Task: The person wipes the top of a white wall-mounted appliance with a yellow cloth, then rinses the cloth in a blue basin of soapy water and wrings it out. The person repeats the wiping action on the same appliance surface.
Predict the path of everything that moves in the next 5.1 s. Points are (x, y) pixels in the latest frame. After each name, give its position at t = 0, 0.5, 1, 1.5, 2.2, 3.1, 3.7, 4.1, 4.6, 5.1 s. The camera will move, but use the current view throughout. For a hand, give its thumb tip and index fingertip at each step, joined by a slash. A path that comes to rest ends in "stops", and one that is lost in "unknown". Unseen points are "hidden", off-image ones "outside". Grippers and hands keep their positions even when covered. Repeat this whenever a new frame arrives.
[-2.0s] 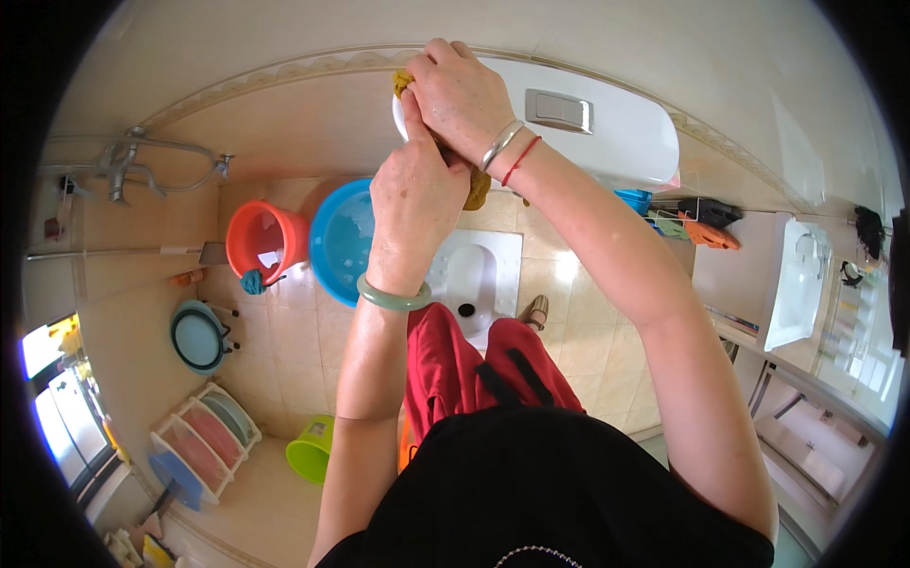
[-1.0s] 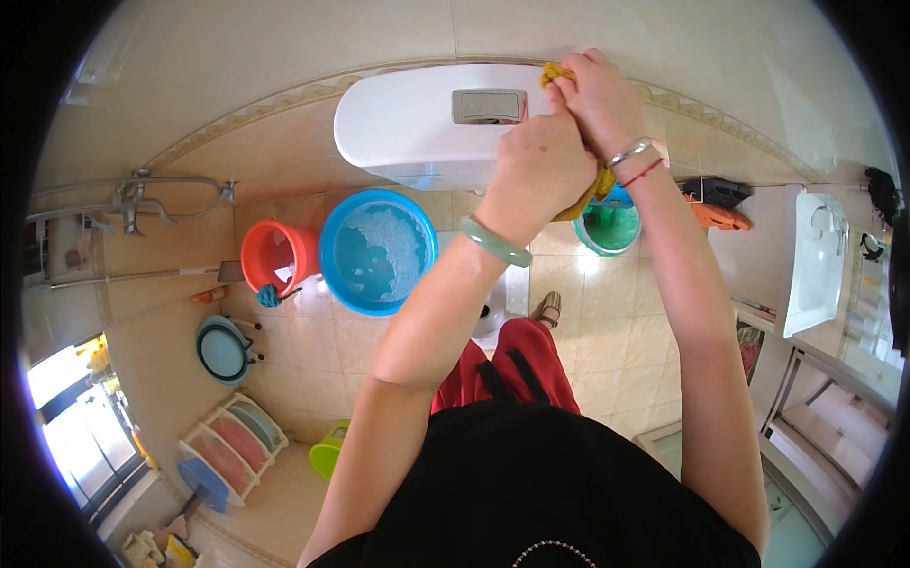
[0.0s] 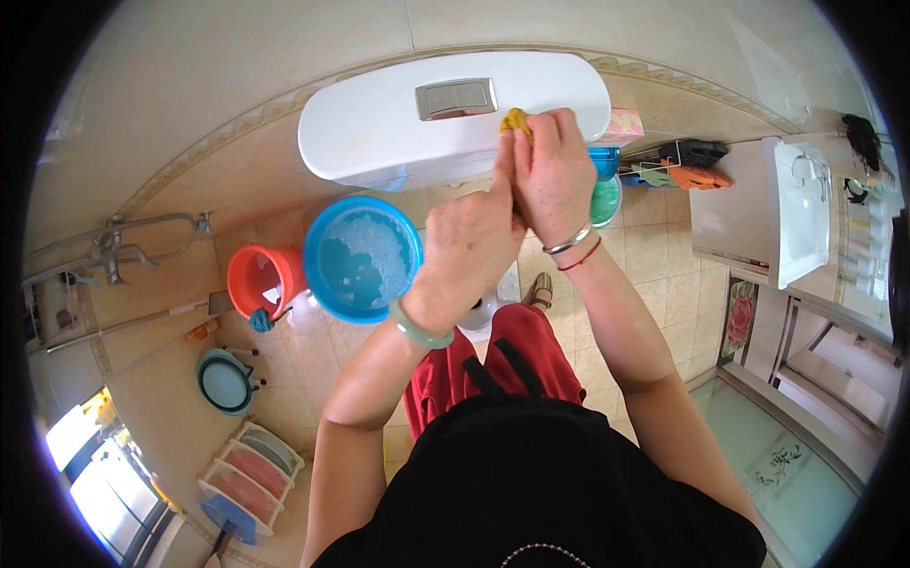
yellow cloth: (516, 131) (348, 184) (439, 222) (429, 195) (419, 194) (406, 176) (334, 167) (379, 145) (400, 137) (422, 159)
left hand: (509, 213)/(496, 136) (374, 222)/(330, 161) (437, 244)/(393, 182) (429, 216)/(373, 160) (414, 214)/(364, 155) (417, 187)/(393, 151) (339, 190)/(326, 175) (348, 176)/(352, 167) (398, 181)/(395, 173) (429, 196)/(433, 187)
right hand: (518, 132)/(528, 127) (346, 159)/(351, 147) (420, 167)/(401, 147) (423, 162)/(396, 143) (410, 155)/(401, 144) (376, 144)/(368, 117) (319, 153)/(308, 127) (326, 147)/(331, 137) (368, 163)/(373, 150) (403, 187)/(402, 172)

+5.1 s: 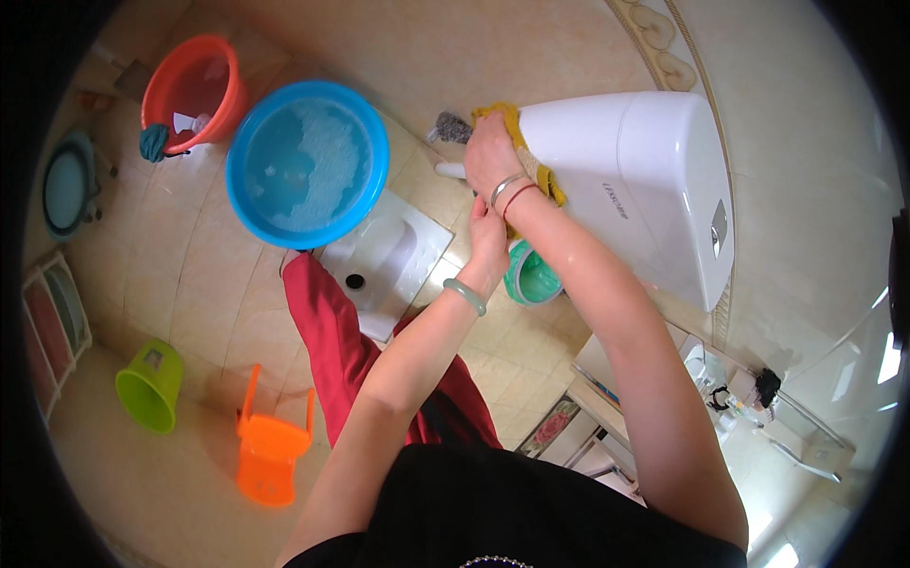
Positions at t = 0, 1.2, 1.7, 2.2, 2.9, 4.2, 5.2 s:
yellow cloth: (523, 156) (600, 213) (619, 225) (625, 210) (617, 156) (608, 100) (532, 123)
left hand: (498, 192)/(504, 186) (565, 215)/(582, 183) (613, 225)/(596, 209) (586, 224)/(602, 175) (617, 222)/(660, 178) (657, 151)/(668, 106) (593, 156)/(592, 120)
right hand: (476, 157)/(484, 141) (633, 191)/(616, 163) (687, 221)/(684, 197) (667, 213)/(672, 188) (680, 187)/(675, 155) (636, 160)/(671, 111) (568, 160)/(592, 122)

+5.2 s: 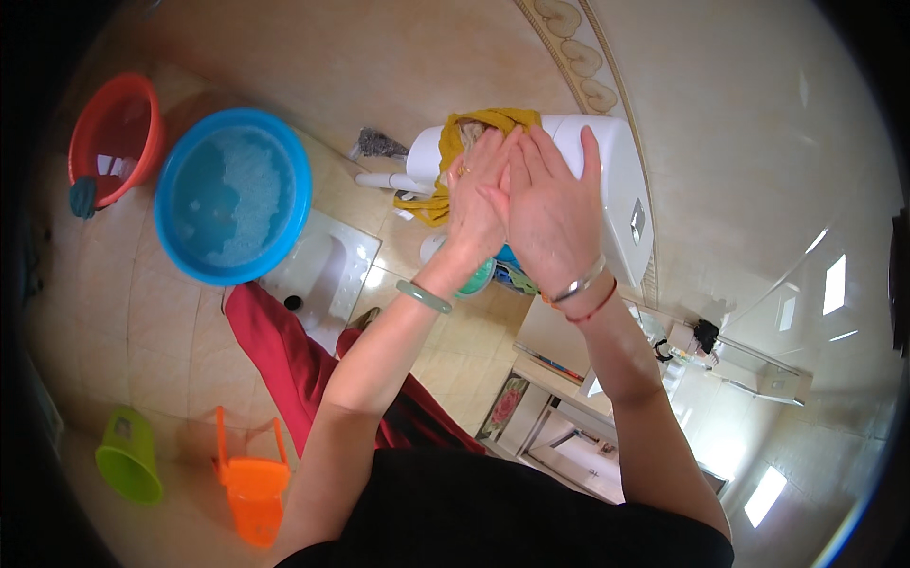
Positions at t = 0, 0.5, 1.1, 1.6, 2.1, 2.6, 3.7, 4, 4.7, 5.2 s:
yellow cloth: (462, 149) (500, 148) (487, 148) (481, 140) (438, 147) (531, 174) (600, 222) (628, 231) (586, 205) (514, 203)
left hand: (519, 172)/(515, 136) (597, 153)/(601, 121) (543, 193)/(540, 153) (567, 167)/(563, 117) (479, 172)/(464, 137) (581, 241)/(580, 196) (588, 262)/(619, 247) (605, 259)/(628, 248) (556, 238)/(562, 228) (474, 217)/(484, 211)
right hand: (499, 184)/(519, 146) (578, 165)/(601, 128) (521, 217)/(539, 170) (515, 138)/(541, 110) (472, 248)/(496, 186) (545, 286)/(593, 224) (632, 271)/(646, 258) (620, 291)/(622, 267) (567, 269)/(557, 233) (559, 234)/(544, 211)

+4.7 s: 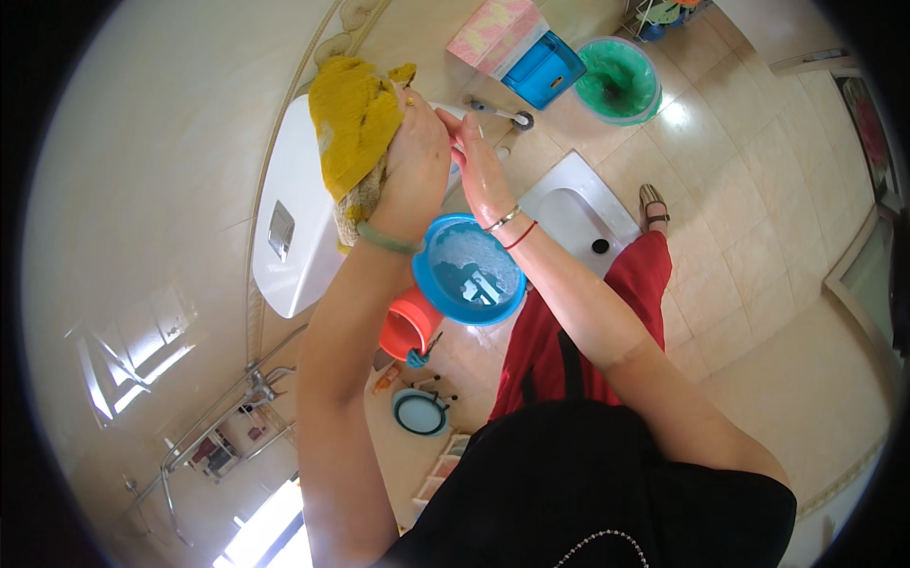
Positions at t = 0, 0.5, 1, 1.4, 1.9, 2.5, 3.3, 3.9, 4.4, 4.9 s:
yellow cloth: (355, 131) (425, 140) (454, 146) (441, 201) (420, 287) (472, 330) (413, 168) (476, 295) (480, 298) (479, 280)
left hand: (420, 140)/(417, 116) (467, 152)/(472, 128) (486, 168)/(489, 145) (462, 227)/(458, 205) (455, 304)/(446, 288) (505, 362)/(507, 341) (413, 222)/(417, 198) (452, 316)/(454, 307) (461, 306)/(458, 300) (473, 288)/(462, 269)
right hand: (470, 114)/(433, 111) (443, 94)/(437, 91) (474, 119)/(470, 111) (451, 192)/(449, 192) (433, 273)/(427, 280) (495, 331)/(486, 326) (414, 165)/(432, 150) (479, 299)/(480, 287) (496, 298)/(505, 291) (492, 285)/(493, 270)

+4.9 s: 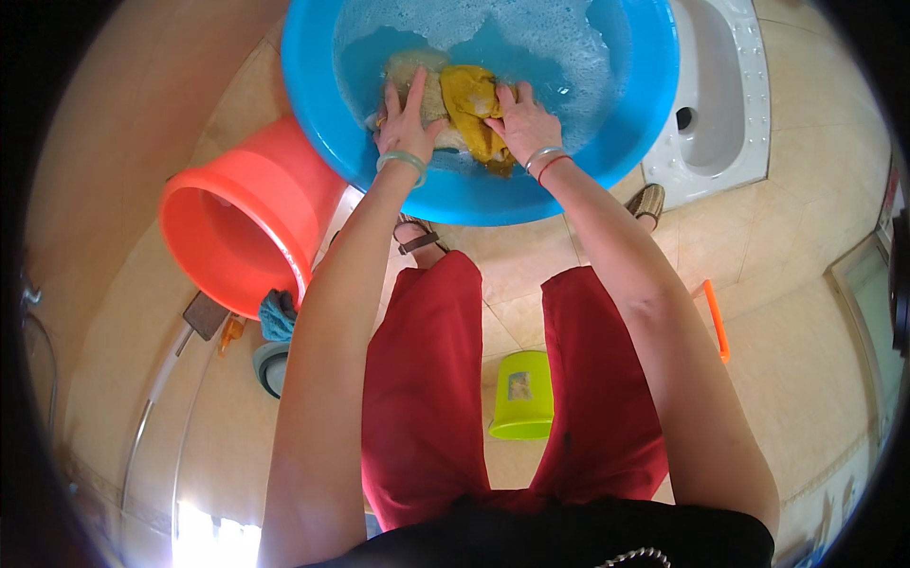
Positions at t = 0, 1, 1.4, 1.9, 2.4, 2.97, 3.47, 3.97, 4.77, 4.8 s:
yellow cloth: (458, 105) (484, 104) (468, 104) (461, 148) (487, 144) (484, 101) (535, 172) (556, 194) (572, 332) (573, 340)
left hand: (437, 124)/(421, 70) (442, 97)/(469, 101) (413, 89)/(422, 93) (445, 90)/(484, 86) (453, 101)/(459, 102) (465, 105)/(459, 115) (476, 115)/(537, 126) (447, 120)/(536, 116) (580, 416)/(600, 436) (574, 415)/(592, 433)
right hand: (489, 122)/(498, 88) (443, 120)/(454, 125) (518, 95)/(523, 83) (408, 226)/(433, 206) (487, 93)/(498, 103) (511, 102)/(522, 95) (571, 125)/(572, 92) (604, 117)/(559, 102) (483, 52)/(456, 260) (454, 68)/(458, 289)

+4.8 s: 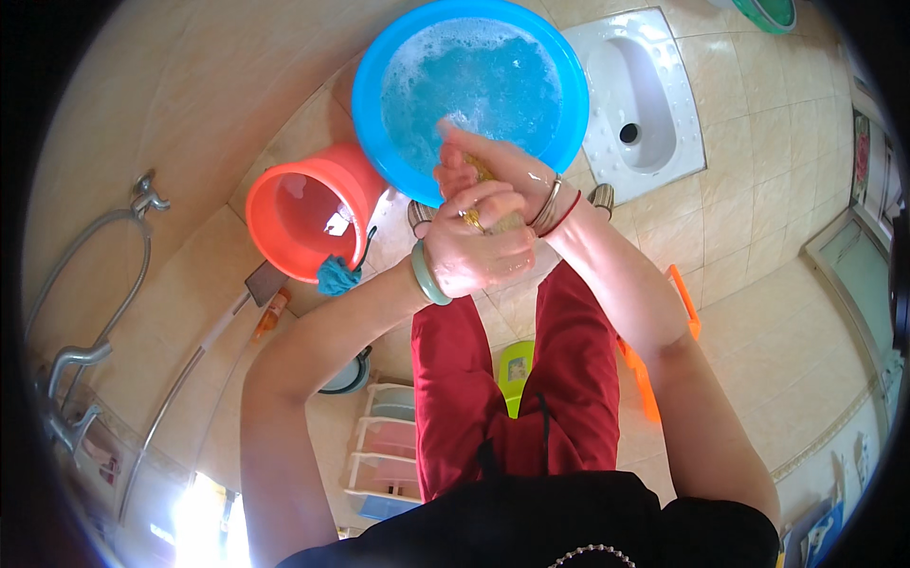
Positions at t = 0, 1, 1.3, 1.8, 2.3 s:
yellow cloth: (488, 186) (467, 205) (470, 200) (475, 189) (592, 317)
left hand: (507, 242)/(516, 247) (486, 224)/(490, 211) (482, 213)/(489, 206) (404, 157)/(417, 144) (581, 307)/(574, 260)
right hand: (451, 122)/(454, 166) (423, 158)/(443, 190) (429, 143)/(447, 170) (546, 126)/(489, 126) (682, 331)/(637, 203)

